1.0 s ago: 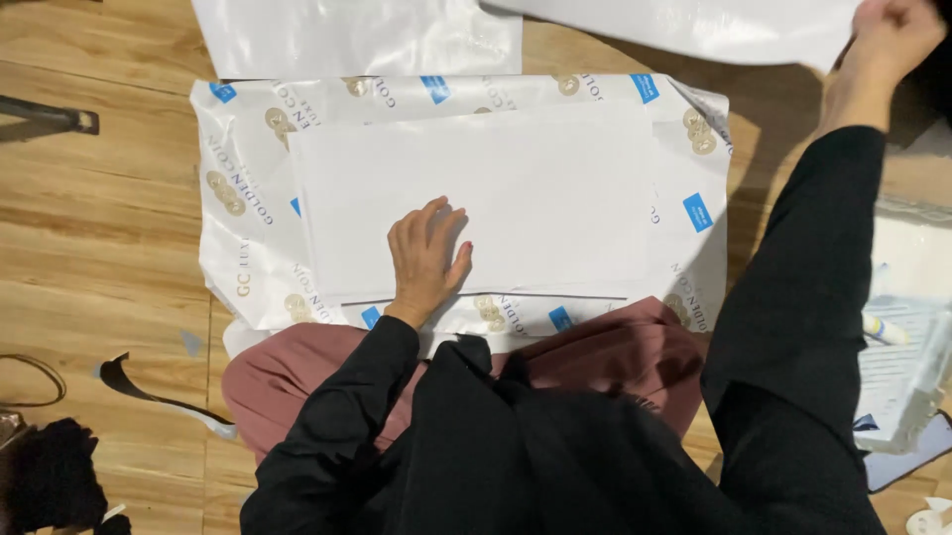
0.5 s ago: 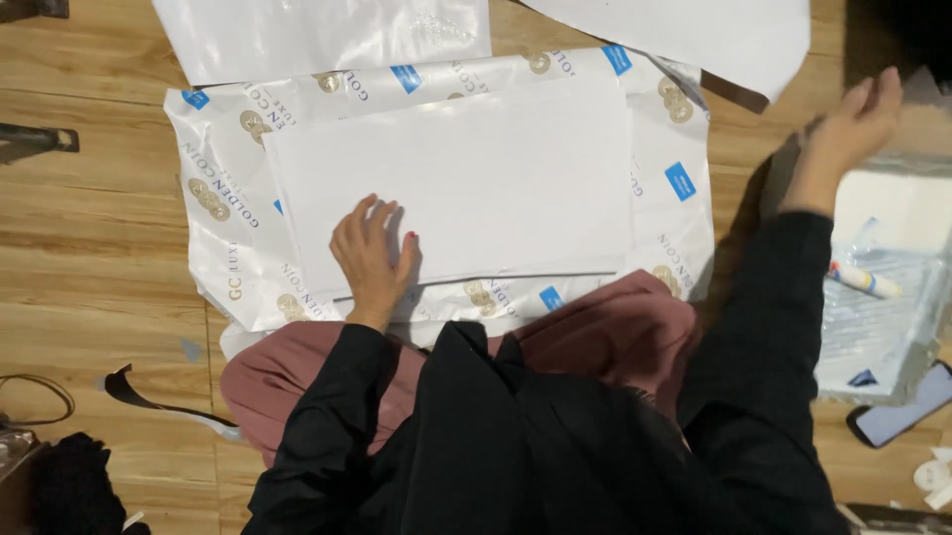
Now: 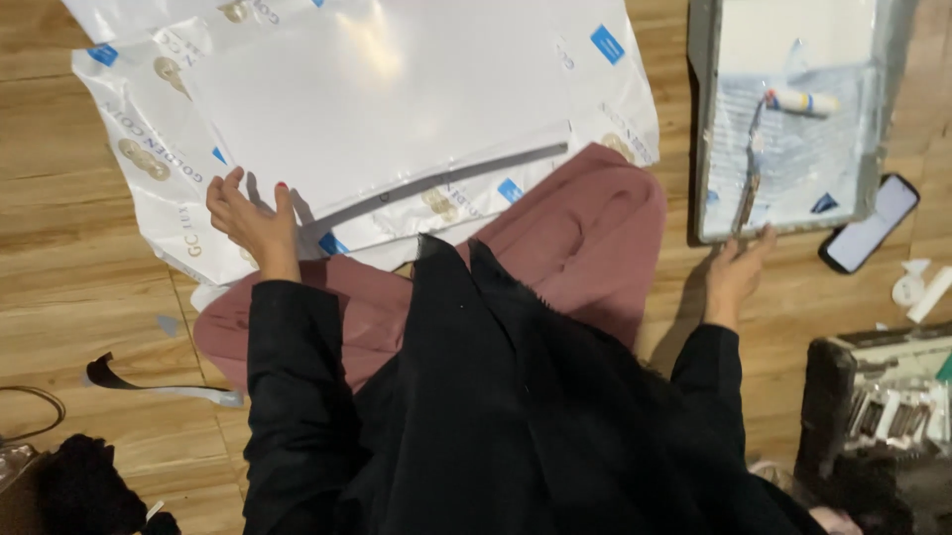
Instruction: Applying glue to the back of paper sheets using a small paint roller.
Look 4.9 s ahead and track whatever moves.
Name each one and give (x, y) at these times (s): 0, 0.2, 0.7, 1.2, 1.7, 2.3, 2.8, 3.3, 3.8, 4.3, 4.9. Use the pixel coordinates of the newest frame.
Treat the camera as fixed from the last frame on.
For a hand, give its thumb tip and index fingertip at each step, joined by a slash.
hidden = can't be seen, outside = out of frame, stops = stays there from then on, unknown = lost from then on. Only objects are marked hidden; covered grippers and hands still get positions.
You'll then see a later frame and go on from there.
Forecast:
small paint roller with blue handle: (747, 201) (768, 194) (819, 238) (526, 142) (641, 112) (384, 147) (449, 148) (362, 110) (382, 86) (635, 68) (664, 32)
left hand: (279, 190)/(241, 174) (279, 190)/(243, 178) (261, 190)/(230, 184) (261, 206)/(250, 192) (258, 218)/(248, 188) (243, 222)/(235, 209) (259, 210)/(239, 207) (263, 212)/(253, 213) stops
right hand: (737, 240)/(770, 224) (760, 239)/(772, 202) (829, 284)/(823, 244) (553, 152)/(500, 148) (693, 115)/(624, 115) (407, 140)/(361, 157) (486, 147)/(425, 148) (399, 101)/(352, 107) (429, 85)/(376, 83) (685, 74)/(641, 65) (712, 41)/(676, 29)

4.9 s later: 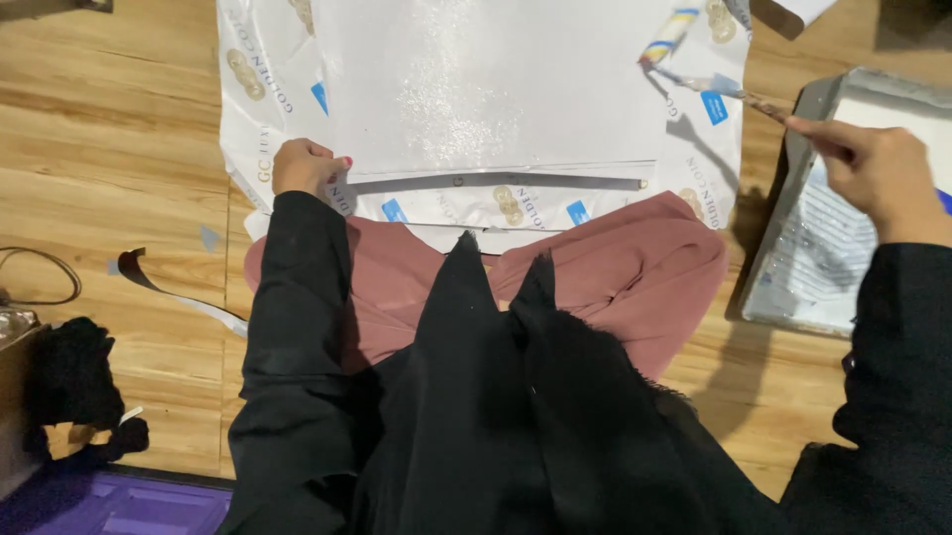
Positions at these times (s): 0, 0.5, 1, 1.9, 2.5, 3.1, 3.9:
small paint roller with blue handle: (788, 119) (812, 111) (810, 219) (742, 172) (756, 180) (855, 331) (750, 321)
left hand: (349, 163)/(330, 163) (350, 163)/(329, 164) (350, 164)/(329, 164) (350, 163)/(327, 161) (347, 161)/(328, 161) (343, 162)/(325, 160) (334, 154)/(333, 143)
right hand: (827, 141)/(797, 119) (829, 138)/(800, 110) (840, 241)/(808, 214) (783, 207)/(741, 169) (769, 209)/(753, 178) (847, 366)/(864, 342) (465, 165)/(459, 156)

